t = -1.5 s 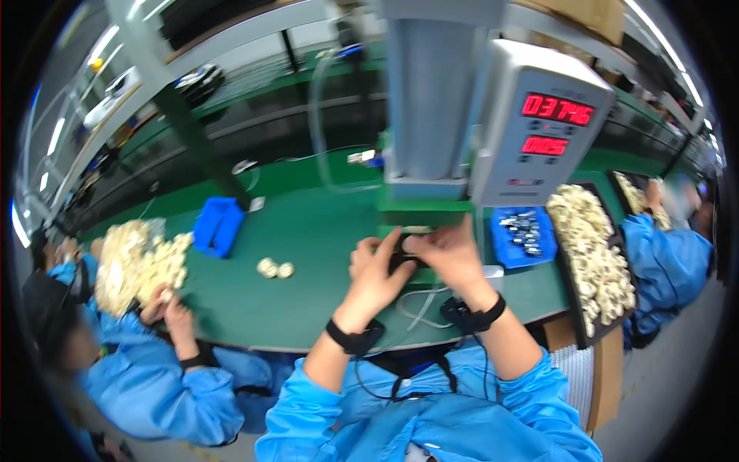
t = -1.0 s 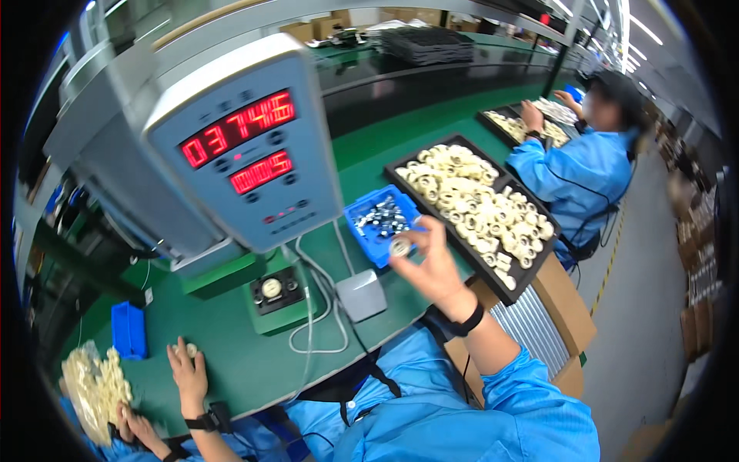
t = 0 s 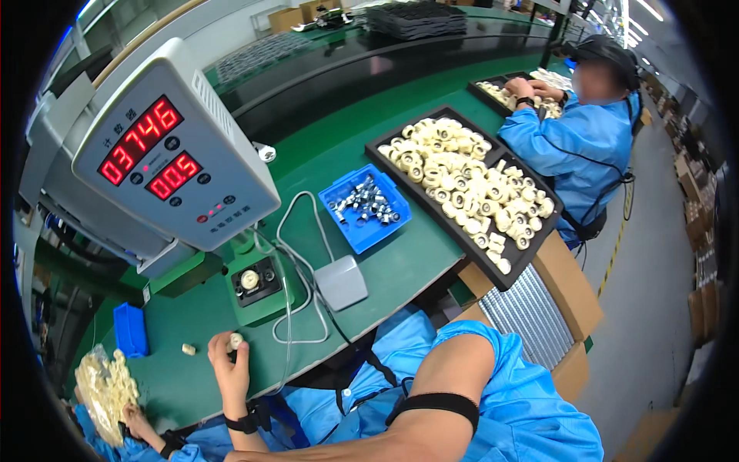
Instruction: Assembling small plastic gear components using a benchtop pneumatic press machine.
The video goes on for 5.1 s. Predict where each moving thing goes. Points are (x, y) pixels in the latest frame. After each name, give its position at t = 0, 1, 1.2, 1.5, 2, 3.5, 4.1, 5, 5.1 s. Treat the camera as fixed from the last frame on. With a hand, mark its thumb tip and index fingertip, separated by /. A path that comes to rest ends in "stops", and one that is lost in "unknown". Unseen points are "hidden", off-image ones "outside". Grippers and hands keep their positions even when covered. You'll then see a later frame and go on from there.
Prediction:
small metal ring: (381, 257) (303, 325) (310, 288) (296, 285) (236, 290) hidden hidden hidden hidden
small metal ring: hidden hidden hidden hidden hidden hidden hidden (370, 212) (346, 225)
right hand: outside (313, 329)/(300, 328) (321, 279)/(309, 283) (307, 278)/(289, 274) (243, 268)/(231, 261) (364, 217)/(364, 217) (357, 215)/(357, 216) (363, 212)/(367, 216) (343, 240)/(342, 229)

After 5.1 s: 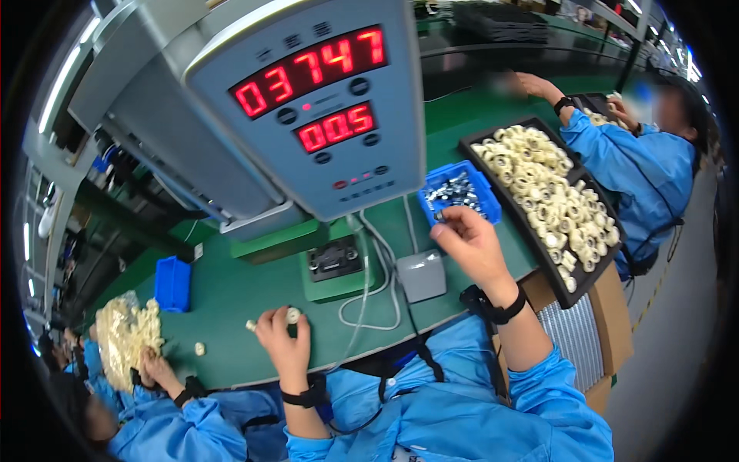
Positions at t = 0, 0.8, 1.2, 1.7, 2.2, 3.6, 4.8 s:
cream plastic gear: (293, 314) (293, 316) (300, 311) (328, 252) (327, 255) (323, 259) hidden
cream plastic gear: (251, 326) (251, 326) (251, 326) (251, 326) (251, 326) (251, 326) (265, 322)
small metal ring: (440, 216) (417, 226) (567, 223) (488, 271) (449, 290) hidden hidden
left hand: (299, 320)/(286, 309) (298, 322)/(284, 312) (311, 317)/(293, 298) (335, 264)/(318, 246) (332, 264)/(321, 246) (276, 342)/(274, 339) (275, 326)/(259, 308)
right hand: (436, 230)/(435, 219) (405, 253)/(420, 221) (553, 231)/(565, 220) (483, 277)/(489, 268) (445, 303)/(467, 273) (319, 246)/(328, 204) (443, 296)/(438, 276)

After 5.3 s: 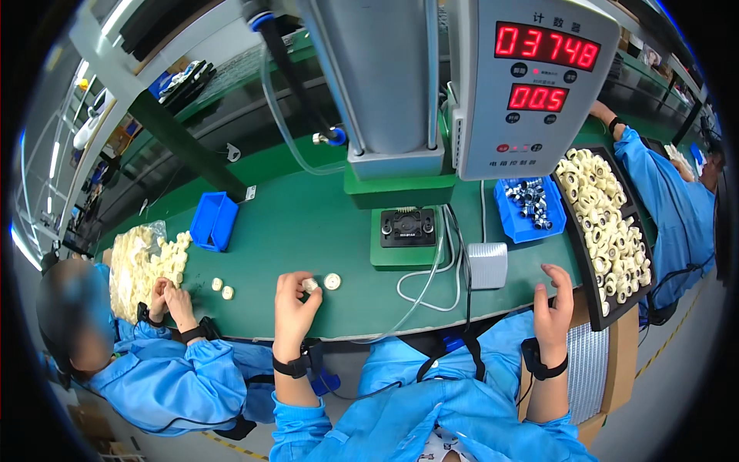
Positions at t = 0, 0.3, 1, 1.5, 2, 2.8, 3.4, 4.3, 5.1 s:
cream plastic gear: (309, 284) (309, 287) hidden hidden hidden hidden hidden hidden (347, 283)
cream plastic gear: (333, 281) (333, 281) (333, 281) (333, 281) (333, 281) (362, 276) (362, 277) (405, 223) (405, 223)
small metal ring: hidden hidden hidden (491, 212) (452, 219) (547, 231) (597, 239) (490, 260) hidden
left hand: (318, 291)/(309, 275) (312, 299)/(301, 284) (355, 289)/(352, 267) (362, 289)/(359, 268) (365, 290)/(363, 269) (352, 286)/(351, 266) (357, 289)/(350, 273) (398, 245)/(390, 214) (318, 291)/(318, 285)
right hand: (542, 287)/(547, 270) (544, 263)/(547, 251) (526, 209)/(527, 205) (486, 221)/(490, 214) (462, 208)/(468, 216) (470, 232)/(505, 198) (589, 246)/(593, 240) (482, 276)/(506, 240) (408, 212)/(414, 190)

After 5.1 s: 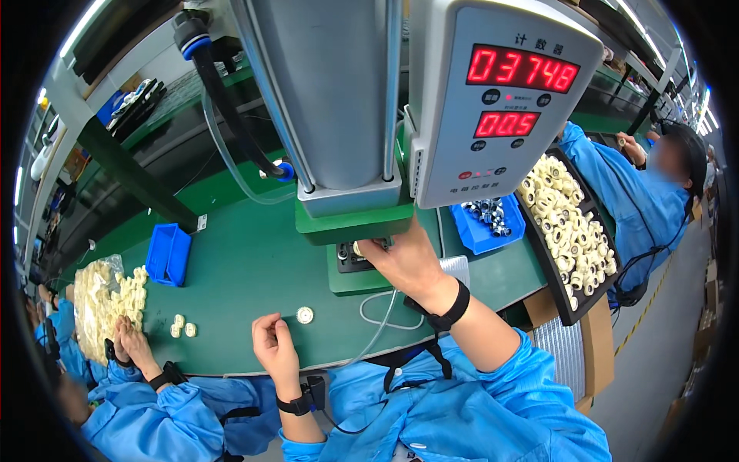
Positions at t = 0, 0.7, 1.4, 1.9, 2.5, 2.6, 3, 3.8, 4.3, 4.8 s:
cream plastic gear: (305, 314) (305, 314) (305, 314) (305, 314) (358, 258) (362, 249) (357, 246) (363, 251) stops
cream plastic gear: (359, 247) (359, 247) hidden hidden (429, 246) (448, 254) (486, 267) hidden hidden hidden
small metal ring: hidden hidden hidden hidden (464, 218) (485, 230) (531, 253) (500, 257) (344, 253) hidden
left hand: (279, 322)/(279, 317) (279, 321)/(275, 312) (285, 319)/(281, 312) (313, 322)/(303, 308) (361, 273)/(349, 247) (366, 262)/(356, 238) (353, 262)/(346, 240) (313, 323)/(308, 313) (324, 324)/(324, 317) (321, 325)/(322, 320)
right hand: (361, 238)/(366, 215) (446, 291)/(446, 272) (461, 204)/(455, 201) (448, 240)/(449, 210) (428, 262)/(456, 218) (449, 269)/(480, 228) (490, 281)/(528, 250) (495, 256)/(491, 254) (374, 235)/(365, 224) (438, 288)/(430, 263)

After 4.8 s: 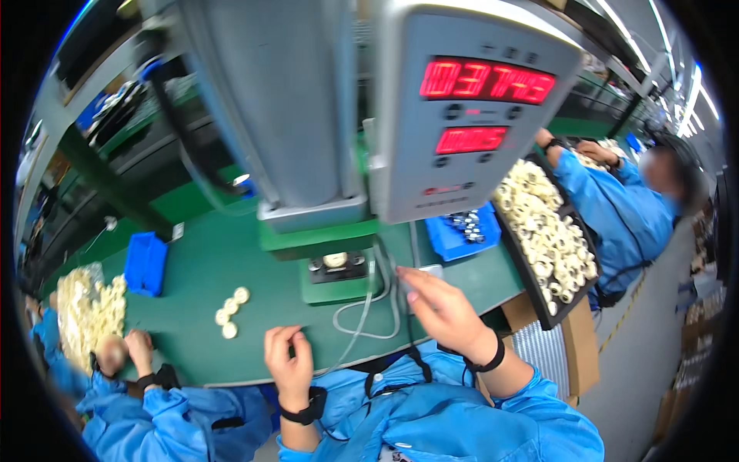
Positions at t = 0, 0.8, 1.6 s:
left hand: (296, 335)/(297, 330) (288, 336)/(288, 331) (236, 339)/(224, 329)
right hand: (411, 297)/(402, 273) (464, 234)/(470, 231) (472, 234)/(475, 235)

